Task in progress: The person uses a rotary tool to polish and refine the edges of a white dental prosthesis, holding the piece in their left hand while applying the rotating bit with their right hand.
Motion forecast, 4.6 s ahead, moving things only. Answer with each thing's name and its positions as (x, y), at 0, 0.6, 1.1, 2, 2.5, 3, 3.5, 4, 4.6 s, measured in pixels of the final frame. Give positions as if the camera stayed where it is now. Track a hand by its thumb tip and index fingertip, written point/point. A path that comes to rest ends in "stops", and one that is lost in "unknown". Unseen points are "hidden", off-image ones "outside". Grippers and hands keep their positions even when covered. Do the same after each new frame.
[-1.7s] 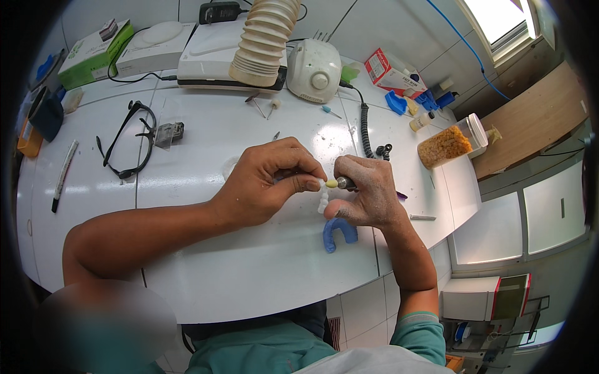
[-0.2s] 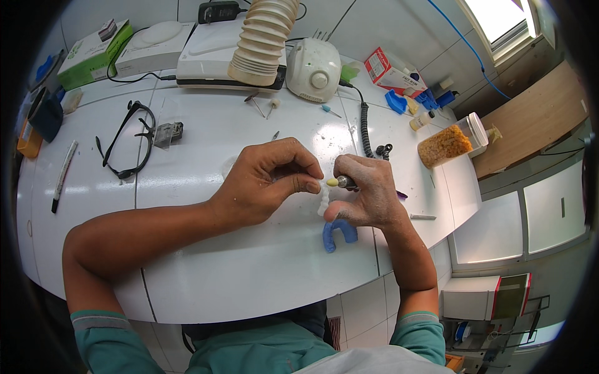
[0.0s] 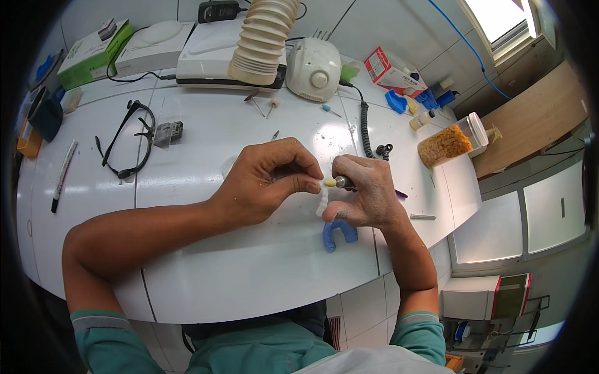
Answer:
white translucent dental prosthesis: (324, 199) (324, 199) (325, 198) (324, 172) (324, 170) (326, 175) (323, 179) (327, 185) (323, 186)
rotary handpiece with yellow bit: (346, 182) (345, 181) (346, 180) (372, 196) (364, 194) (369, 191) (366, 192) (388, 188) (364, 198)
right hand: (314, 228)/(340, 186) (314, 229)/(339, 186) (317, 227)/(339, 181) (333, 182)/(330, 167) (330, 187)/(328, 166) (331, 184)/(332, 165) (325, 189)/(335, 181) (347, 180)/(352, 181) (330, 192)/(332, 187)

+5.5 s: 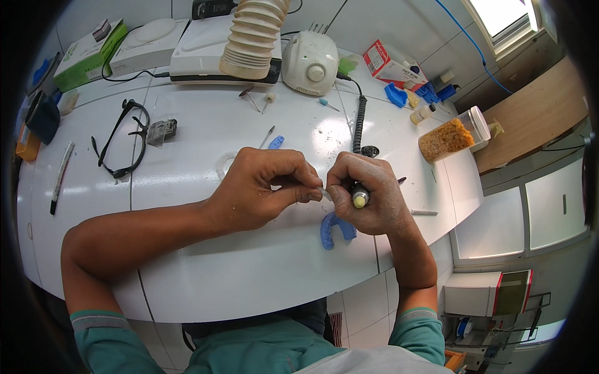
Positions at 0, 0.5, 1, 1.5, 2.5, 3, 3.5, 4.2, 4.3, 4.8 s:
white translucent dental prosthesis: (326, 194) (329, 178) (325, 167) (324, 164) (324, 168) (321, 176) (327, 192) stops
rotary handpiece with yellow bit: (359, 193) (376, 181) (373, 187) (372, 184) (369, 185) (362, 172) (349, 181) stops
left hand: (310, 196)/(316, 190) (312, 179)/(309, 174) (311, 173)/(306, 170) (310, 167)/(305, 167) (311, 174)/(309, 166) (313, 178)/(321, 172) (312, 179)/(320, 175) stops
right hand: (336, 204)/(336, 189) (339, 179)/(343, 165) (326, 183)/(334, 165) (326, 180)/(333, 163) (324, 184)/(338, 170) (322, 216)/(355, 179) (311, 224)/(344, 186) (313, 227)/(341, 187) stops

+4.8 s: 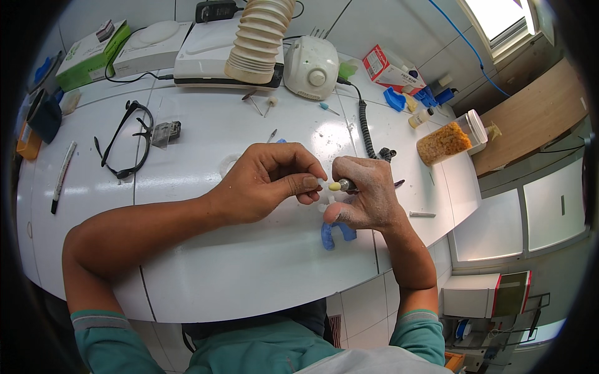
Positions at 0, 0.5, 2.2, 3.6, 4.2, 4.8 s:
white translucent dental prosthesis: (328, 194) (326, 197) (325, 197) (324, 199) (324, 173) (326, 171)
rotary handpiece with yellow bit: (349, 185) (349, 187) (346, 186) (346, 188) (378, 203) (373, 186)
right hand: (314, 229)/(340, 189) (316, 228)/(339, 190) (315, 229)/(340, 188) (316, 238)/(341, 190) (330, 186)/(332, 172) (327, 180)/(338, 169)

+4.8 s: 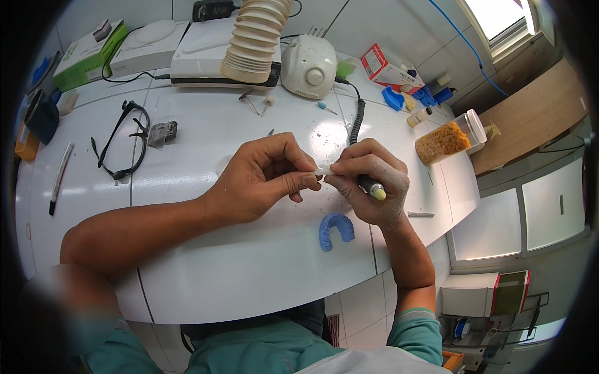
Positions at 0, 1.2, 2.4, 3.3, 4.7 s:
white translucent dental prosthesis: (324, 171) (317, 191) (314, 195) (306, 197) (321, 201)
rotary handpiece with yellow bit: (371, 186) (367, 208) (367, 194) (359, 200) (360, 190)
left hand: (312, 179)/(306, 174) (303, 195)/(307, 184) (300, 205)/(302, 198) (304, 192)/(301, 178) (317, 194)/(316, 183)
right hand: (325, 180)/(335, 170) (326, 199)/(336, 182) (329, 199)/(327, 181) (314, 197)/(321, 179) (327, 182)/(335, 181)

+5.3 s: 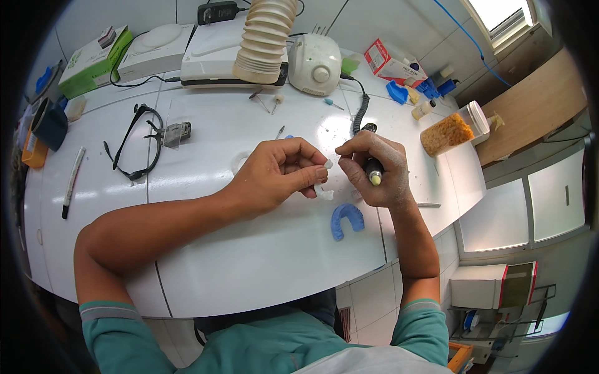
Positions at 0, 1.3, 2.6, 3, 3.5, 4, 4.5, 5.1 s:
white translucent dental prosthesis: (323, 184) (328, 161) (313, 160) stops
rotary handpiece with yellow bit: (373, 169) (373, 171) (352, 158) (351, 157) (350, 159) (350, 159) (357, 158) (349, 160)
left hand: (325, 171)/(324, 167) (321, 179)/(318, 169) (320, 177)/(327, 148) (320, 177)/(327, 153) (319, 175)/(327, 151) (324, 176)/(308, 170) (325, 178)/(308, 173) (319, 176)/(316, 169)

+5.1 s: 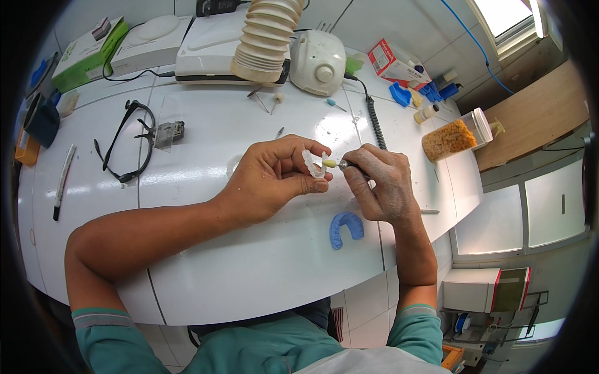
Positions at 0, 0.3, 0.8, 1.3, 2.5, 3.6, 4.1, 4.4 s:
white translucent dental prosthesis: (314, 167) (315, 168) (330, 185) (328, 178) (322, 168) (319, 170) stops
rotary handpiece with yellow bit: (350, 166) (351, 166) (372, 176) (367, 181) (359, 169) (346, 170) stops
left hand: (319, 184)/(316, 176) (320, 185)/(311, 178) (320, 205)/(318, 203) (329, 213)/(319, 190) (327, 197)/(330, 147) (323, 194)/(327, 146) stops
right hand: (349, 170)/(349, 167) (348, 171)/(349, 166) (334, 179)/(347, 166) (336, 179)/(343, 168) (356, 174)/(355, 171) (345, 174)/(348, 172) stops

